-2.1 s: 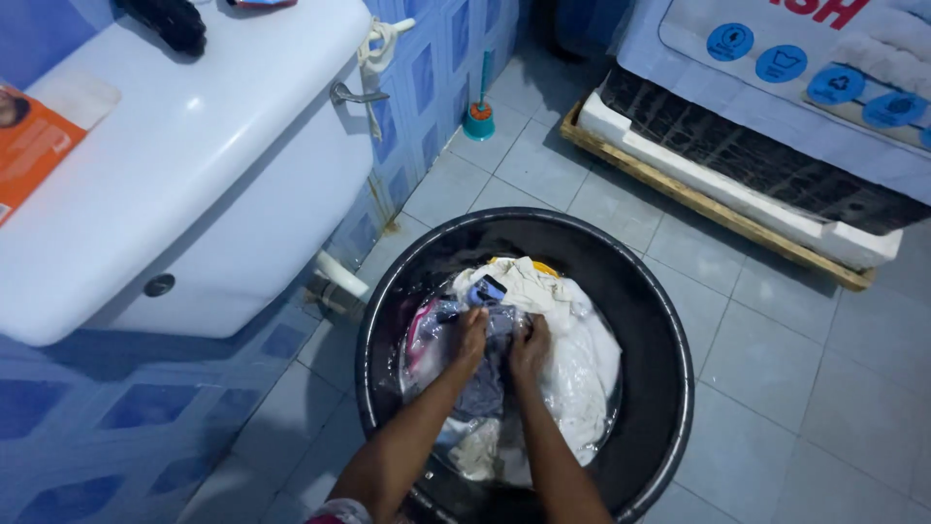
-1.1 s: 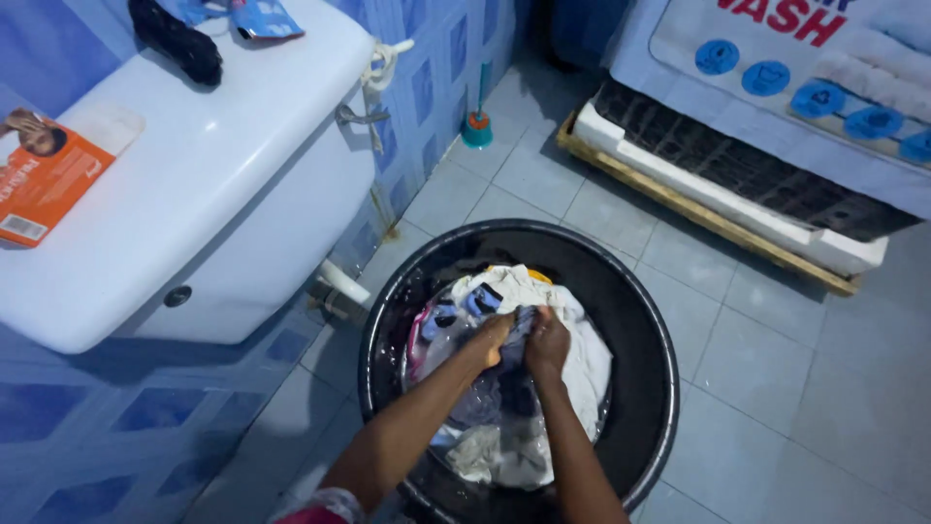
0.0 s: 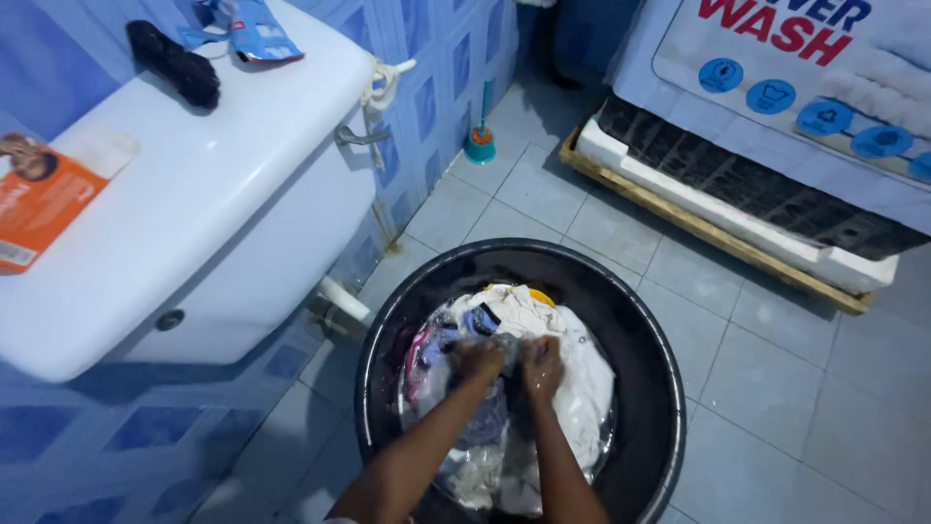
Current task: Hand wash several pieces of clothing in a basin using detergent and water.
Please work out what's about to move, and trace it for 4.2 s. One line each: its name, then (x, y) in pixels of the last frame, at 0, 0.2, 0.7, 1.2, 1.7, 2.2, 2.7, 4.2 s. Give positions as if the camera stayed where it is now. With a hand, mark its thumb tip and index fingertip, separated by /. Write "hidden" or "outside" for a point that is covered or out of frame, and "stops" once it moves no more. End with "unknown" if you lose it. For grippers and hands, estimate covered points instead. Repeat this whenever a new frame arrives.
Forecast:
grey and navy garment: (499, 376) (494, 396) (508, 385) (497, 378) (502, 399) (526, 370) (516, 398) (510, 379)
left hand: (504, 339)/(496, 345) (501, 331)/(521, 355) (507, 357)/(508, 372) (487, 357)/(512, 358) (496, 334)/(505, 342) (471, 303)/(482, 292) (517, 337)/(529, 348) (490, 340)/(485, 351)
right hand: (526, 339)/(542, 340) (503, 335)/(510, 333) (521, 346)/(514, 344) (455, 391)/(476, 389) (537, 355)/(526, 376) (571, 358)/(581, 336) (563, 368)/(551, 339) (535, 351)/(534, 354)

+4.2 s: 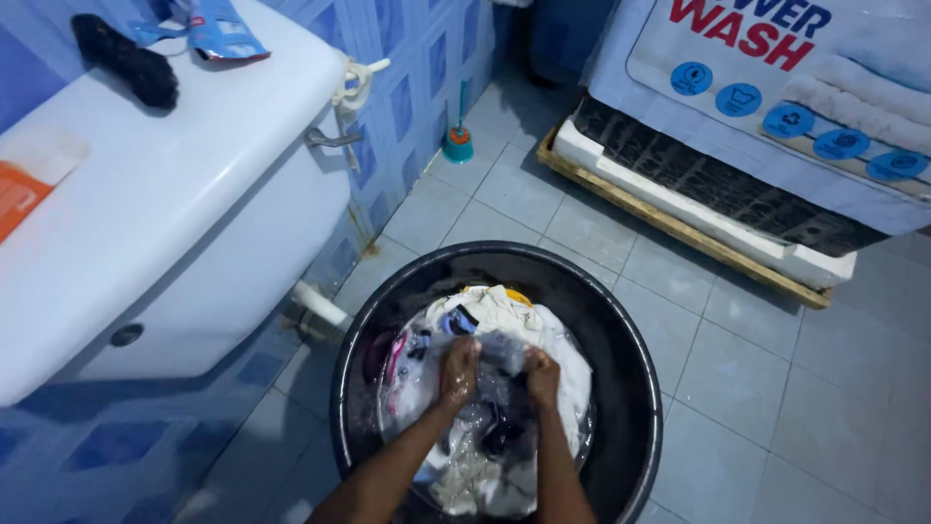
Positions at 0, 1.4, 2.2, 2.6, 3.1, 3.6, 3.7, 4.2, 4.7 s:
grey and navy garment: (499, 381) (491, 388) (490, 387) (486, 376) (484, 360) (472, 386) (474, 384) (456, 390) (469, 385)
left hand: (476, 342)/(472, 353) (491, 362)/(472, 353) (480, 326)/(492, 339) (486, 325)/(491, 333) (479, 365)/(474, 351) (466, 351)/(467, 342) (468, 354)/(467, 342) (447, 337)/(457, 350) (460, 349)/(469, 347)
right hand: (523, 351)/(522, 354) (515, 333)/(528, 354) (445, 380)/(453, 367) (527, 315)/(518, 332) (502, 358)/(502, 335) (495, 391)/(507, 387) (513, 375)/(518, 374) (455, 374)/(454, 366) (501, 325)/(499, 337)

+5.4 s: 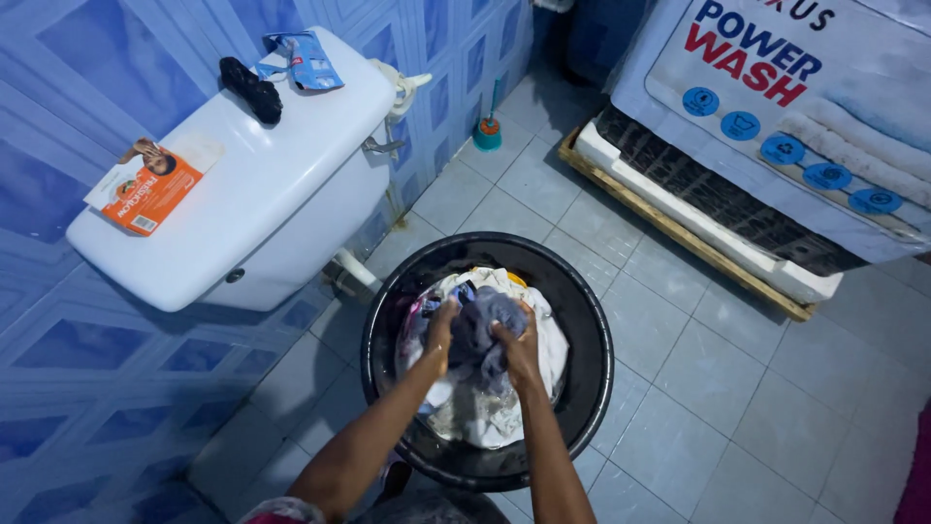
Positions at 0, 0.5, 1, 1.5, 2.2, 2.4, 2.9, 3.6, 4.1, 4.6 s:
grey and navy garment: (483, 329) (455, 368) (491, 339) (497, 332) (497, 323) (494, 304) (504, 319) (494, 335) (505, 324) (508, 364)
left hand: (452, 302)/(460, 306) (454, 292)/(475, 314) (468, 328)/(469, 308) (464, 298)/(473, 287) (497, 296)/(507, 299) (482, 256)/(508, 277) (501, 366)/(497, 312) (495, 361)/(490, 338) (480, 300)/(503, 323) (524, 330)/(519, 347)
right hand: (491, 322)/(508, 299) (458, 321)/(459, 321) (525, 325)/(521, 310) (542, 314)/(542, 299) (529, 269)/(528, 278) (496, 294)/(518, 265) (519, 336)/(527, 314) (514, 331)/(523, 316) (478, 338)/(479, 340) (520, 324)/(524, 317)

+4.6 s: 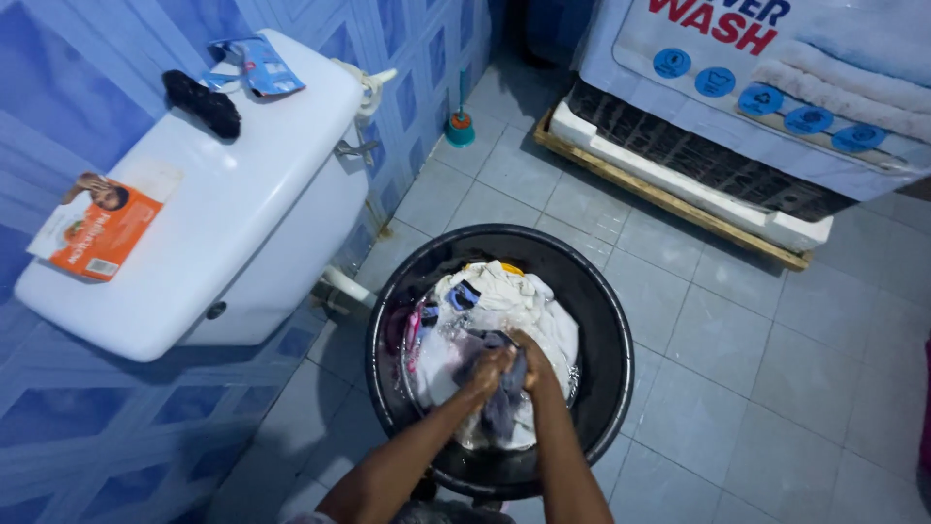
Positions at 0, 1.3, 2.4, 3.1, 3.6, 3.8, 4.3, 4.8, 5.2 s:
grey and navy garment: (502, 381) (490, 337) (482, 343) (493, 349) (488, 315) (486, 322) (479, 314) (481, 278) (487, 319)
left hand: (513, 344)/(511, 362) (452, 318)/(456, 320) (478, 352)/(494, 365) (493, 327)/(511, 340) (477, 322)/(500, 329) (460, 326)/(481, 324) (495, 336)/(499, 338) (490, 337)/(440, 290) (473, 316)/(482, 328)
right hand: (509, 338)/(513, 329) (502, 333)/(512, 318) (482, 341)/(494, 313) (506, 312)/(516, 303) (541, 329)/(506, 318) (535, 309)/(507, 298) (481, 281)/(475, 281) (458, 280)/(487, 265) (516, 244)/(497, 264)

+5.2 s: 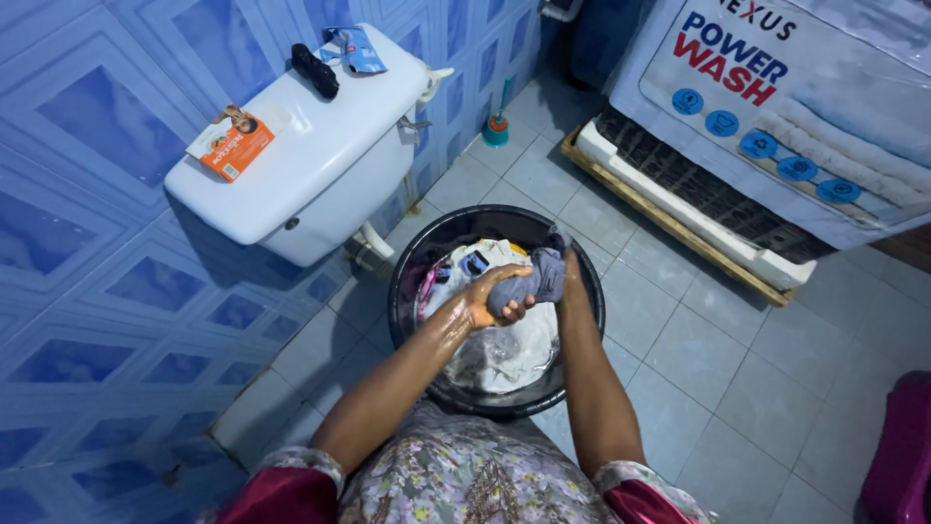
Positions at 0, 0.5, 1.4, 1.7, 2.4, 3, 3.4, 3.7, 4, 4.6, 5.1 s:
grey and navy garment: (532, 281) (528, 267) (518, 280) (508, 285) (518, 298) (554, 319) (581, 379) (618, 441) outside outside outside
left hand: (526, 271)/(530, 284) (497, 263)/(521, 275) (534, 291)/(528, 289) (525, 301)/(510, 295) (517, 318)/(499, 298) (539, 345)/(532, 301) (573, 378)/(572, 366) (615, 424)/(614, 418) (671, 516)/(672, 508) outside outside
right hand: (564, 226)/(545, 241) (579, 258)/(561, 218) (506, 227)/(515, 245) (509, 237)/(514, 249) (545, 262)/(540, 273) (564, 328)/(584, 325) (593, 397)/(623, 386) (640, 485)/(657, 483) outside outside outside

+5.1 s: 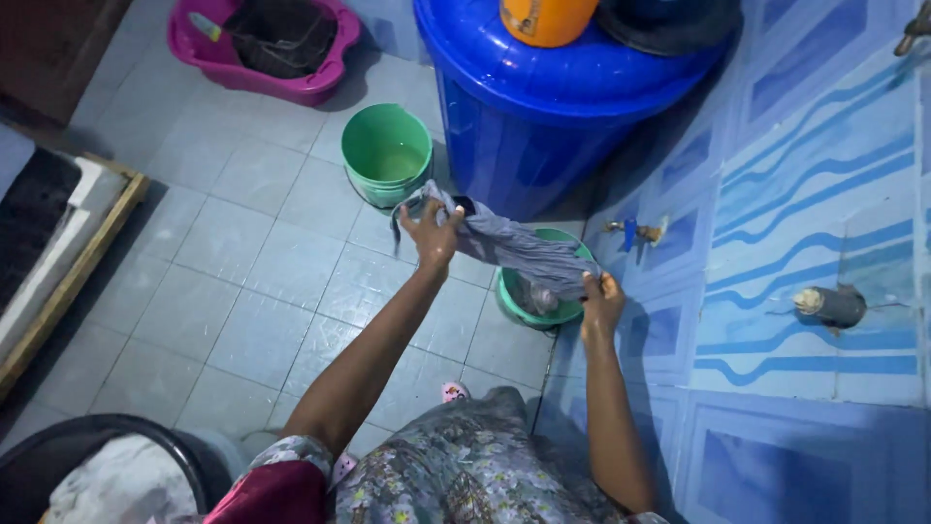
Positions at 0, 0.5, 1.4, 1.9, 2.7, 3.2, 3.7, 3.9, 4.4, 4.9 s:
grey and navy garment: (512, 247) (572, 268) (575, 284) (559, 290) hidden hidden hidden hidden hidden hidden
left hand: (461, 207)/(446, 201) (552, 222)/(540, 215) (592, 259)/(598, 242) (536, 258)/(535, 244) (256, 403)/(241, 401) outside outside outside outside outside
right hand: (586, 274)/(589, 274) (610, 274)/(622, 267) (600, 277)/(605, 258) (579, 296)/(580, 286) (364, 308)/(358, 303) (264, 407)/(255, 408) (242, 422)/(236, 420) (239, 420)/(231, 416) (214, 430)/(201, 426) outside

